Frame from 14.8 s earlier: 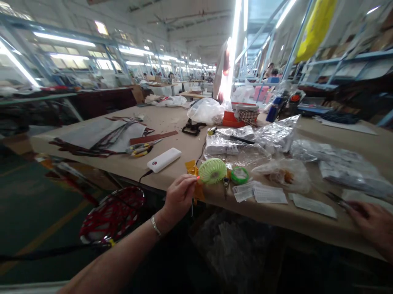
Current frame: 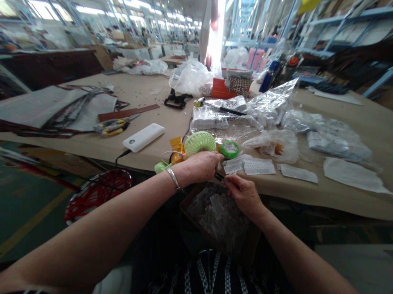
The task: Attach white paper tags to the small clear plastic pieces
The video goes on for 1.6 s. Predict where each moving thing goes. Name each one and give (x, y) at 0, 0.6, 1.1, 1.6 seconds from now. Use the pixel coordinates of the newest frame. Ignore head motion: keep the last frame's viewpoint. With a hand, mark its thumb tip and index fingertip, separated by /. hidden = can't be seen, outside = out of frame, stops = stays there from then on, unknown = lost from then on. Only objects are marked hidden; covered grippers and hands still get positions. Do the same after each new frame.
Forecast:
right hand: (226, 181)/(223, 181) (227, 178)/(223, 179) (229, 187)/(227, 189) (225, 181)/(225, 183)

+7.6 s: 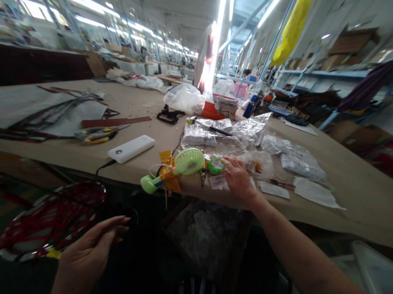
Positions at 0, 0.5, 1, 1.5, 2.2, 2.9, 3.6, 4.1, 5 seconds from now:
white paper tag: hidden hidden hidden (220, 185) (220, 196) (221, 218) (222, 220) (219, 222) (213, 225)
white paper tag: hidden hidden hidden hidden hidden (243, 186) (223, 222) hidden hidden
white paper tag: hidden hidden hidden hidden hidden hidden hidden (274, 190) (212, 228)
left hand: (119, 227)/(124, 220) (164, 235)/(171, 229) (200, 224)/(205, 223) (220, 204)/(222, 200) (228, 200)/(228, 201) (227, 206)/(229, 209) (231, 211)/(232, 212) (227, 213)/(227, 214) (221, 216)/(223, 215)
right hand: (222, 170)/(220, 164) (218, 195)/(214, 186) (223, 190)/(221, 192) (223, 190)/(221, 190) (230, 210)/(224, 206) (248, 195)/(243, 192) (229, 226)/(223, 222) (271, 204)/(268, 194) (217, 231)/(212, 231)

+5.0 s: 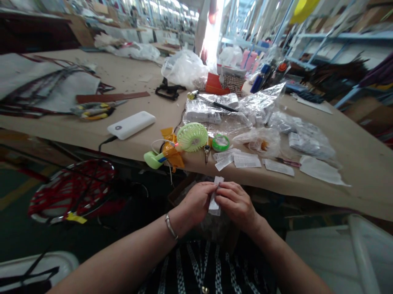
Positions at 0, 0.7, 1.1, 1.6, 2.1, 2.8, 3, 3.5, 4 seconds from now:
white paper tag: (216, 197) (215, 197) (212, 206) (212, 210) (208, 212) (206, 211) (205, 211) (202, 213) (205, 217)
left hand: (224, 189)/(226, 188) (220, 188)/(224, 190) (222, 196)/(224, 200) (216, 201)/(221, 204) (217, 204)/(219, 207) (221, 203)/(220, 206) (219, 201)/(218, 204) (219, 201)/(215, 208) (218, 209)/(220, 216)
right hand: (220, 202)/(214, 202) (227, 186)/(226, 183) (217, 189)/(219, 192) (217, 191)/(218, 194) (215, 194)/(214, 195) (215, 195)/(207, 186) (216, 194)/(211, 182) (211, 192)/(211, 193) (216, 208)/(207, 201)

